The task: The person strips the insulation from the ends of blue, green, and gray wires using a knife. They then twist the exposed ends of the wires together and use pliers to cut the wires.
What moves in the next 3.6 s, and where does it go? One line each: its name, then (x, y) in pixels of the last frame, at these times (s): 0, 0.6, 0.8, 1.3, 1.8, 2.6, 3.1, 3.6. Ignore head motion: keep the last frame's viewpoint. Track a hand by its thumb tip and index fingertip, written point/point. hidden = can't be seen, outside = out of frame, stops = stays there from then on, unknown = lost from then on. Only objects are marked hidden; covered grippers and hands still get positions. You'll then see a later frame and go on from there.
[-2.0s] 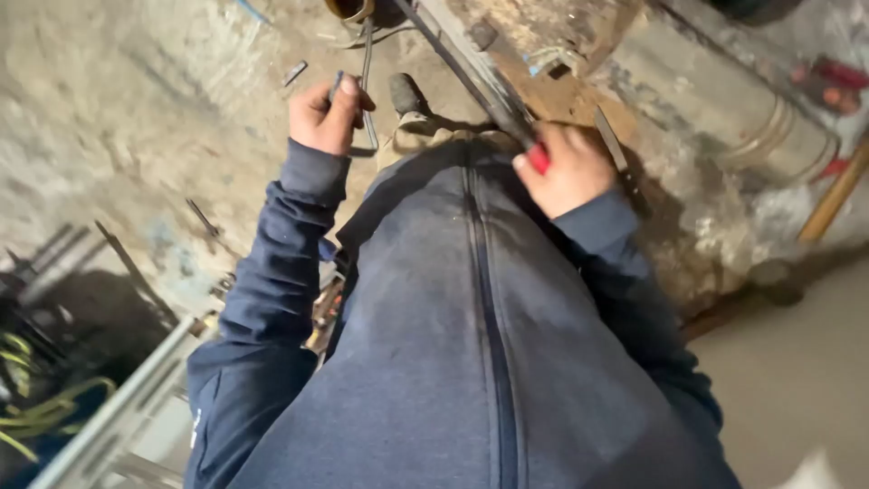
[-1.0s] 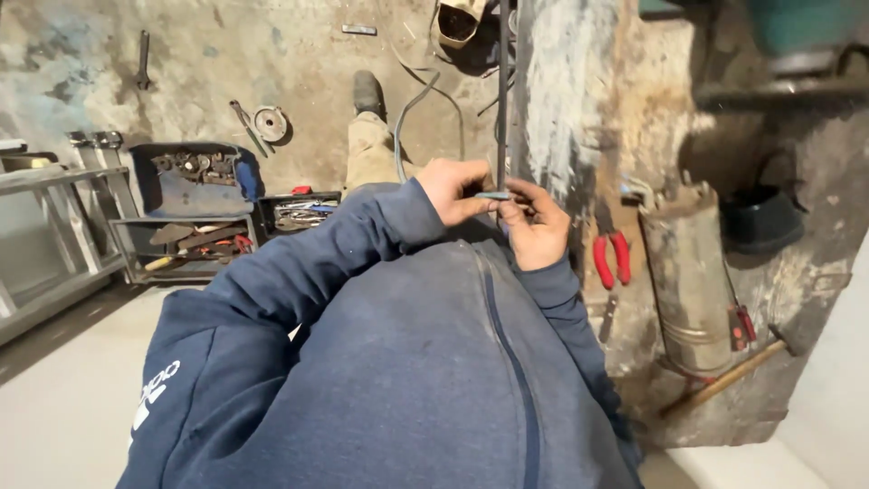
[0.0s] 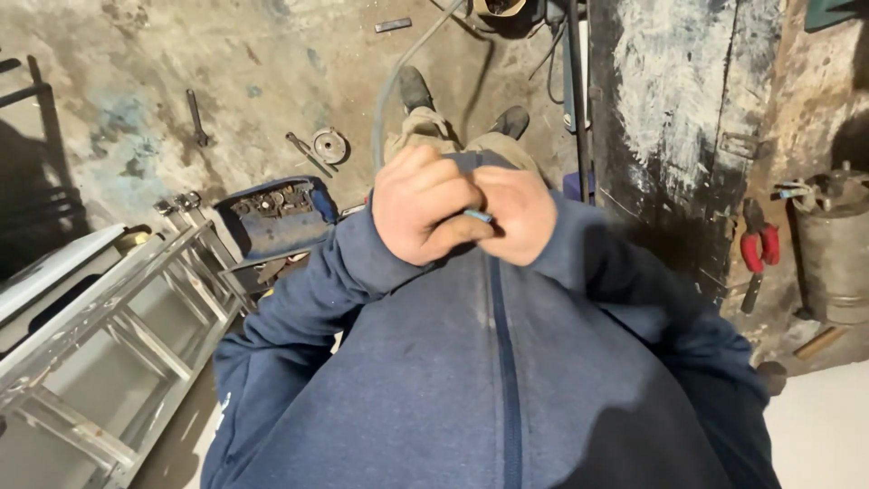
long gray and blue cable: (379, 115) (440, 164) (448, 169) (524, 154) (490, 119) (496, 151) (497, 129) (498, 120)
green and gray wire: (482, 204) (486, 245) (487, 260) (507, 237) (564, 218) (550, 239) (691, 129) (611, 113)
left hand: (492, 232)/(476, 205) (444, 292)/(432, 291) (450, 300)/(439, 291) (390, 272)/(390, 287) (441, 182)/(474, 192) (284, 391)/(313, 351) (54, 287)/(163, 290) (408, 121)/(396, 56)
right hand: (466, 231)/(465, 211) (474, 276)/(511, 258) (490, 270)/(534, 256) (522, 244)/(544, 228) (520, 217)/(499, 190) (697, 202)/(645, 255) outside/(835, 140) (820, 135)/(703, 174)

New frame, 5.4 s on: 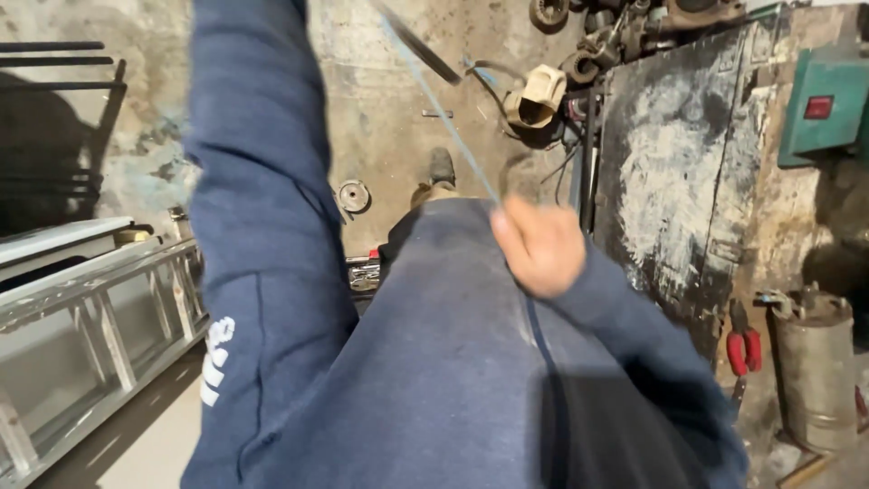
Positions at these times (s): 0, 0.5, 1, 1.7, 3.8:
long gray and blue cable: (437, 109) (347, 107) (412, 175) (427, 161) (421, 150)
green and gray wire: (486, 187) (591, 247) (538, 246) (529, 175) (496, 206)
right hand: (496, 217)/(515, 231) (669, 301)/(687, 316) (587, 270)/(584, 277) (536, 179)/(546, 182) (537, 234)/(529, 249)

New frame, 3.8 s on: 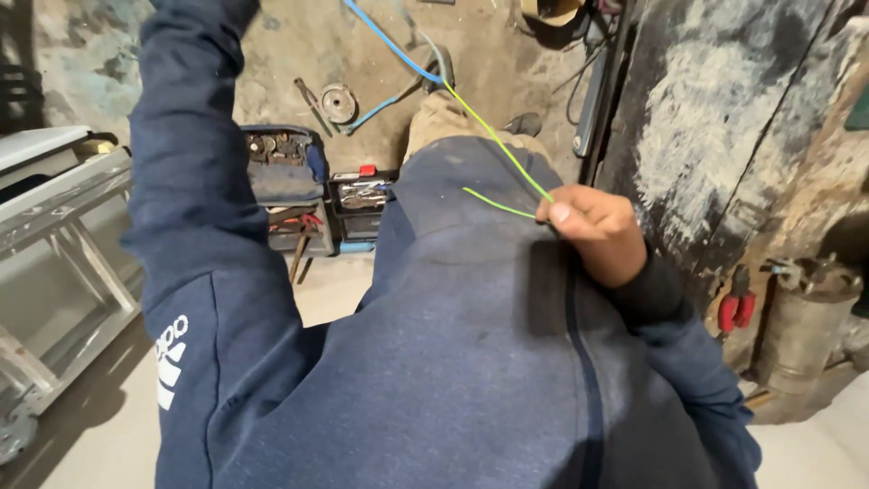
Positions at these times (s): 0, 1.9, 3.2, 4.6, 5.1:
long gray and blue cable: (424, 79) (483, 100) (562, 29) (472, 26) (463, 92)
green and gray wire: (516, 160) (741, 4) (588, 132) (621, 244) (591, 200)
short blue insulation strip: hidden (320, 64) (384, 22) stops
right hand: (564, 201)/(551, 215) outside/(781, 9) (586, 150)/(591, 115) (634, 279)/(638, 286) (609, 252)/(624, 261)

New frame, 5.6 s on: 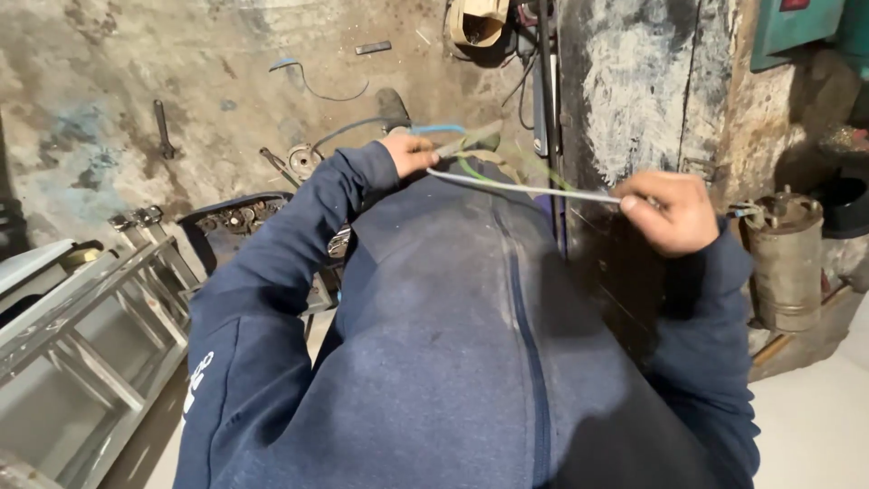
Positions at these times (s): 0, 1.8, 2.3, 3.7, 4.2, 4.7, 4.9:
long gray and blue cable: (451, 147) (301, 76) (494, 141) (400, 93) (217, 17) outside outside
green and gray wire: (563, 192) (557, 257) (534, 212) (476, 144) (632, 275) (574, 212) (564, 189)
left hand: (436, 156)/(432, 159) (104, 34)/(96, 5) (450, 147)/(449, 149) (343, 26)/(349, 38) unknown
right hand: (621, 203)/(616, 203) (609, 299)/(611, 302) (541, 299)/(538, 294) (496, 170)/(509, 187) (626, 290)/(626, 283) (592, 250)/(579, 247) (559, 259)/(547, 232)

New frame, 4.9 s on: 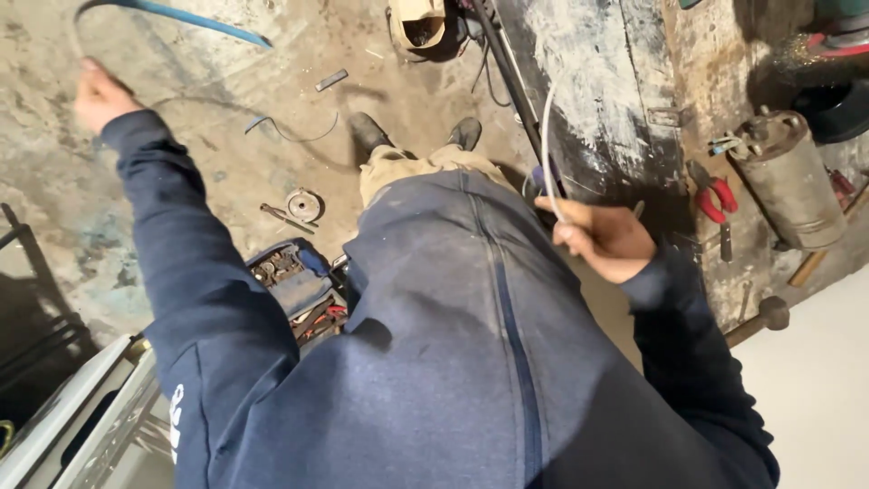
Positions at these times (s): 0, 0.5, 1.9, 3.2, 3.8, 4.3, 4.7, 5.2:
long gray and blue cable: (109, 5) (241, 115) hidden (395, 88) stops
green and gray wire: (547, 156) (581, 155) (600, 59) (512, 77) (610, 153) (649, 144) (549, 168) (665, 212)
left hand: (79, 56)/(110, 83) (169, 55)/(147, 51) (446, 181)/(437, 178) (506, 208)/(537, 191) (597, 158)/(590, 165) (630, 153)/(610, 165) (547, 184)/(552, 181) (643, 230)/(660, 211)
right hand: (563, 227)/(543, 204) (521, 220)/(512, 192) outside (565, 100)/(530, 92) (612, 148)/(625, 136) (668, 151)/(672, 134) (863, 147)/(856, 115) (687, 168)/(658, 174)

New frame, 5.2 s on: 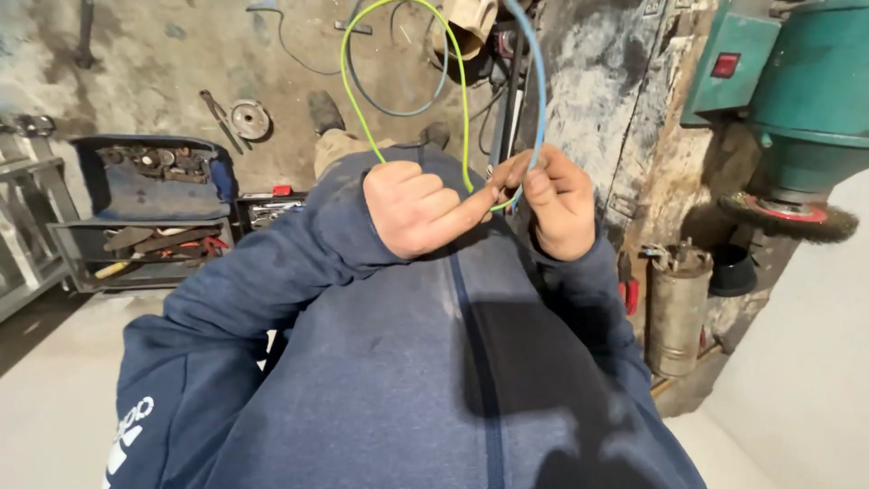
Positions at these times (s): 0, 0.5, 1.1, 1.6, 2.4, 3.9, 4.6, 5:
green and gray wire: (502, 206) (488, 258) (501, 274) (499, 225) (533, 149) (504, 191) (508, 88) (529, 133)
dark-handled knife: (638, 340) (638, 340) (638, 340) (638, 340) (638, 340) (638, 340) (622, 325) (613, 318)
left hand: (476, 211)/(495, 192) (458, 258)/(450, 243) (461, 272)/(460, 253) (475, 232)/(466, 230) (498, 179)/(521, 173) (477, 189)/(460, 187) (495, 97)/(479, 120) (514, 135)/(496, 164)
right hand: (535, 174)/(515, 179) (504, 257)/(511, 267) (515, 288)/(524, 294) (496, 242)/(525, 207) (499, 199)/(522, 178) (532, 202)/(551, 187) (640, 300)/(645, 302) (600, 312)/(610, 310)

